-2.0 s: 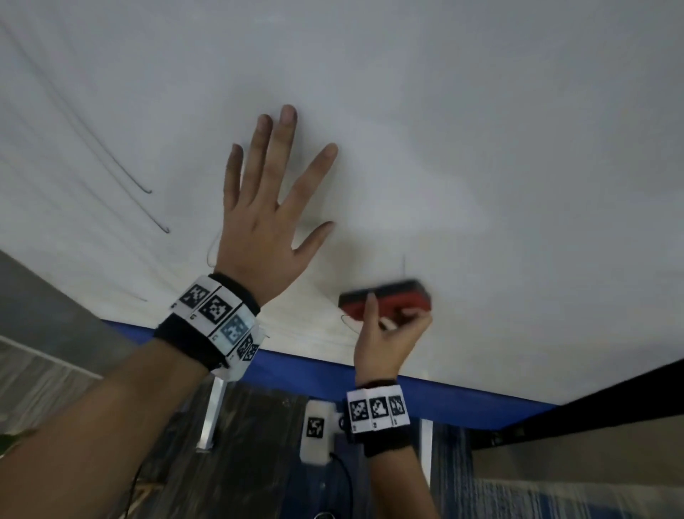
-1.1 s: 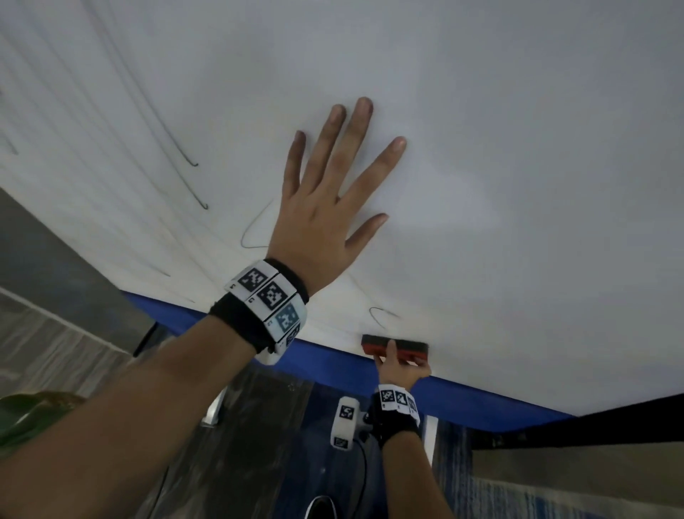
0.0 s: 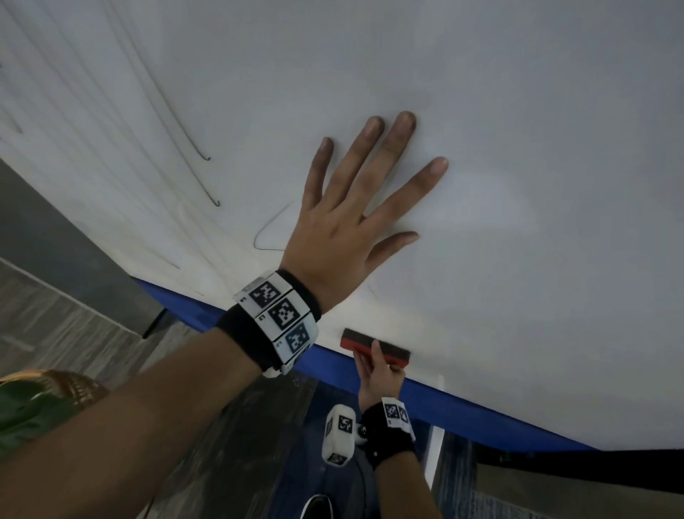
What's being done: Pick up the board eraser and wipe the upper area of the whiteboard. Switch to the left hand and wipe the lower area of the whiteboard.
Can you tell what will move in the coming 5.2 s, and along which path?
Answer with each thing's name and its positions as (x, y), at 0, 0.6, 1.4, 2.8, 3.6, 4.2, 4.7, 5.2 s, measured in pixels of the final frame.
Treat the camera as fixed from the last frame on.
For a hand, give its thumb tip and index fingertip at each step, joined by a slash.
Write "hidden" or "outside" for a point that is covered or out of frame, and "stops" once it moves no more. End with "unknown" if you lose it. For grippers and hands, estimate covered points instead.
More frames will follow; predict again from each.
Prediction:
red and black board eraser: (375, 349) (388, 286) (340, 282) (287, 302) (328, 336) (299, 323) (275, 275) (207, 118)
left hand: (416, 221)/(421, 157) (371, 202)/(411, 164) (330, 284)/(311, 280) (273, 290)/(258, 300) (312, 321)/(306, 331) (282, 319)/(278, 332) (266, 264)/(246, 274) (210, 96)/(147, 89)
right hand: (372, 343)/(382, 350) (391, 285)/(384, 282) (347, 281)/(333, 280) (362, 240)/(357, 230) (402, 214)/(365, 119) (395, 216)/(361, 122) (395, 215)/(365, 130) unknown

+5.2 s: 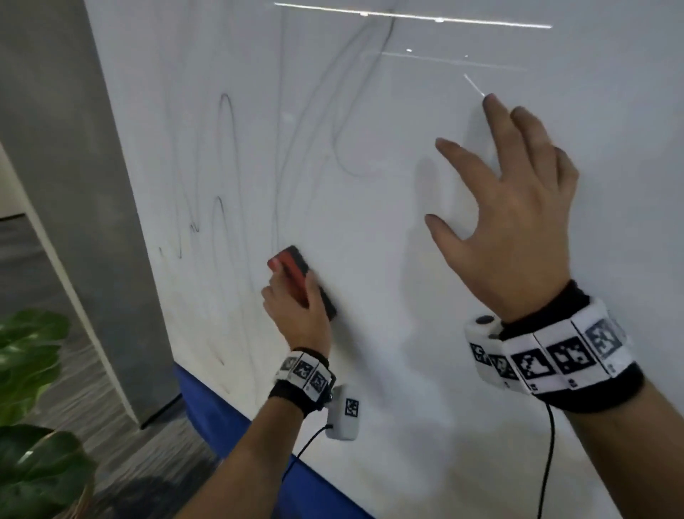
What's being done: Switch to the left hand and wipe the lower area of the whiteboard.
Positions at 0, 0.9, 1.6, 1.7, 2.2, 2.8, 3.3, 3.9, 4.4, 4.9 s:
red and black board eraser: (301, 282) (396, 14) (400, 72) (369, 44) outside outside outside outside (120, 76) (136, 60)
left hand: (307, 274)/(276, 264) (393, 49)/outside (401, 102)/(406, 35) (374, 73)/(370, 5) outside outside (221, 6)/outside outside (125, 72)/(89, 50) (141, 57)/(108, 39)
right hand: (436, 217)/(449, 149) outside outside outside outside outside outside outside outside outside

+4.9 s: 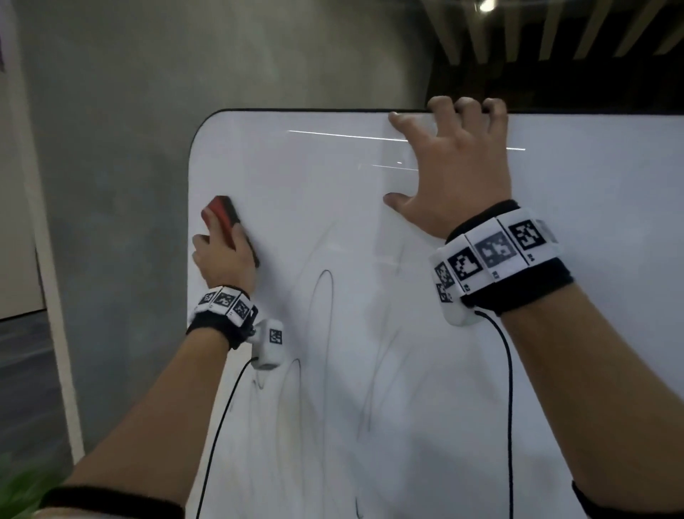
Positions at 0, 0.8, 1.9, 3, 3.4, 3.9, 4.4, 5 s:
red and black board eraser: (229, 227) (341, 242) (359, 278) (304, 276) (264, 258) (251, 264) (214, 277) (205, 327)
left hand: (236, 226)/(206, 210) (346, 262)/(331, 217) (373, 293)/(349, 252) (319, 290)/(293, 255) (281, 268)/(254, 237) (266, 275)/(238, 246) (227, 283)/(197, 263) (213, 325)/(184, 319)
right hand: (388, 193)/(404, 116) (389, 195)/(404, 117) (461, 246)/(469, 180) (467, 259)/(470, 192) (457, 262)/(466, 195) (409, 285)/(411, 218) (373, 292)/(381, 221) (382, 298)/(383, 233)

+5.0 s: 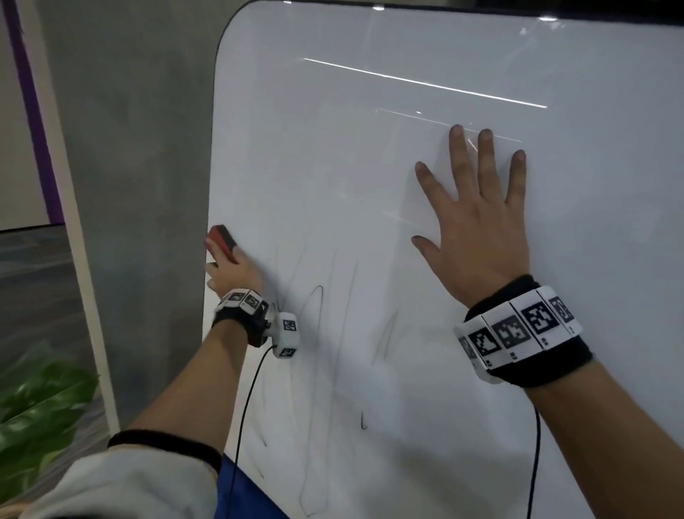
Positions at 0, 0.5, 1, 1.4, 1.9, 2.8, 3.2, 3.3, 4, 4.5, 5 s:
red and black board eraser: (227, 248) (233, 255) (272, 247) (313, 241) (361, 293) (366, 431) (349, 302) (352, 325) (327, 275) (287, 290) (266, 285)
left hand: (235, 247)/(205, 239) (246, 257)/(215, 244) (283, 254)/(256, 231) (330, 252)/(306, 223) (368, 315)/(361, 281) (379, 448)/(362, 416) (359, 320)/(335, 294) (367, 342)/(344, 316) (342, 285)/(316, 259) (299, 300)/(280, 276) (280, 295)/(260, 275)
right hand: (418, 232)/(432, 162) (415, 231)/(431, 163) (421, 238)/(428, 169) (486, 256)/(474, 204) (482, 274)/(472, 222) (477, 277)/(469, 229) (477, 278)/(468, 231) (476, 279)/(466, 233) (465, 277)/(461, 236) (462, 276)/(460, 236) (399, 314)/(382, 263)

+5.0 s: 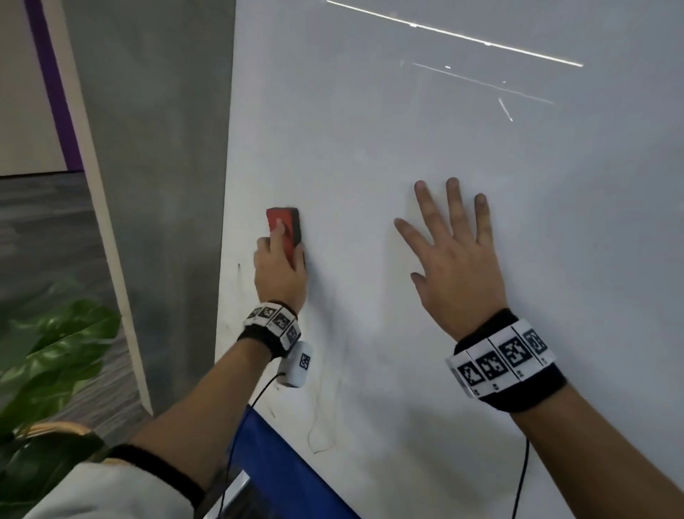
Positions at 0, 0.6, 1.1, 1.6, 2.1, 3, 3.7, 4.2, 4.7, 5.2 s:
red and black board eraser: (284, 235) (272, 222) (246, 240) (269, 261) (240, 264) (248, 288) (298, 301) (297, 307) (295, 330) (316, 354)
left hand: (298, 246)/(279, 225) (285, 232)/(265, 214) (254, 245)/(235, 229) (280, 270)/(261, 254) (252, 269)/(232, 262) (262, 296)/(245, 280) (308, 312)/(291, 292) (310, 316)/(289, 298) (306, 341)/(288, 325) (330, 363)/(316, 348)
right hand: (421, 271)/(408, 216) (393, 256)/(375, 210) (382, 257)/(373, 205) (376, 259)/(369, 207) (373, 258)/(367, 206) (368, 255)/(366, 206) (400, 283)/(385, 255) (433, 318)/(405, 278) (421, 317)/(402, 280) (417, 315)/(400, 281)

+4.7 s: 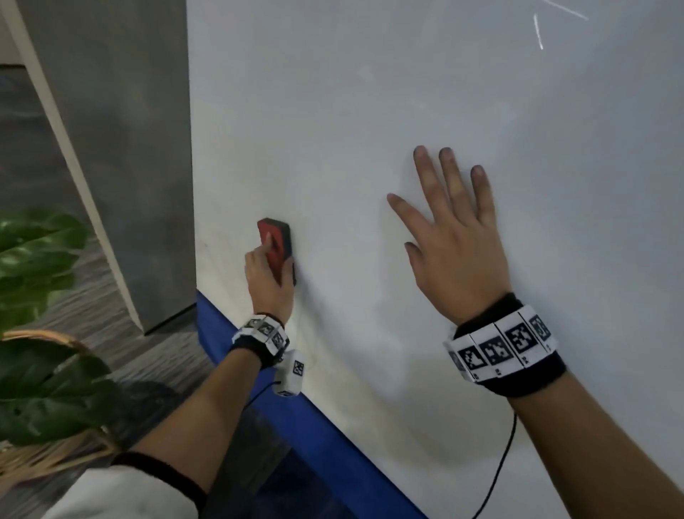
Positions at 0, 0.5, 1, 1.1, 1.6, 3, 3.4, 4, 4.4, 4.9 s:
red and black board eraser: (277, 249) (298, 276) (311, 340) (306, 299) (308, 366) (268, 232) (246, 262) (222, 239) (245, 322) (220, 248)
left hand: (289, 261)/(269, 244) (313, 286)/(299, 269) (319, 339)/(304, 334) (314, 304)/(297, 292) (311, 360)/(298, 363) (278, 237)/(258, 224) (251, 257)/(232, 251) (228, 242)/(210, 231) (241, 309)/(238, 314) (226, 246)/(208, 239)
right hand: (418, 236)/(401, 190) (413, 234)/(398, 192) (419, 238)/(395, 198) (417, 248)/(393, 215) (407, 308)/(376, 276) (356, 265)/(343, 247) (326, 254)/(309, 217) (308, 249)/(289, 219) (314, 253)/(292, 223) (319, 263)/(293, 230)

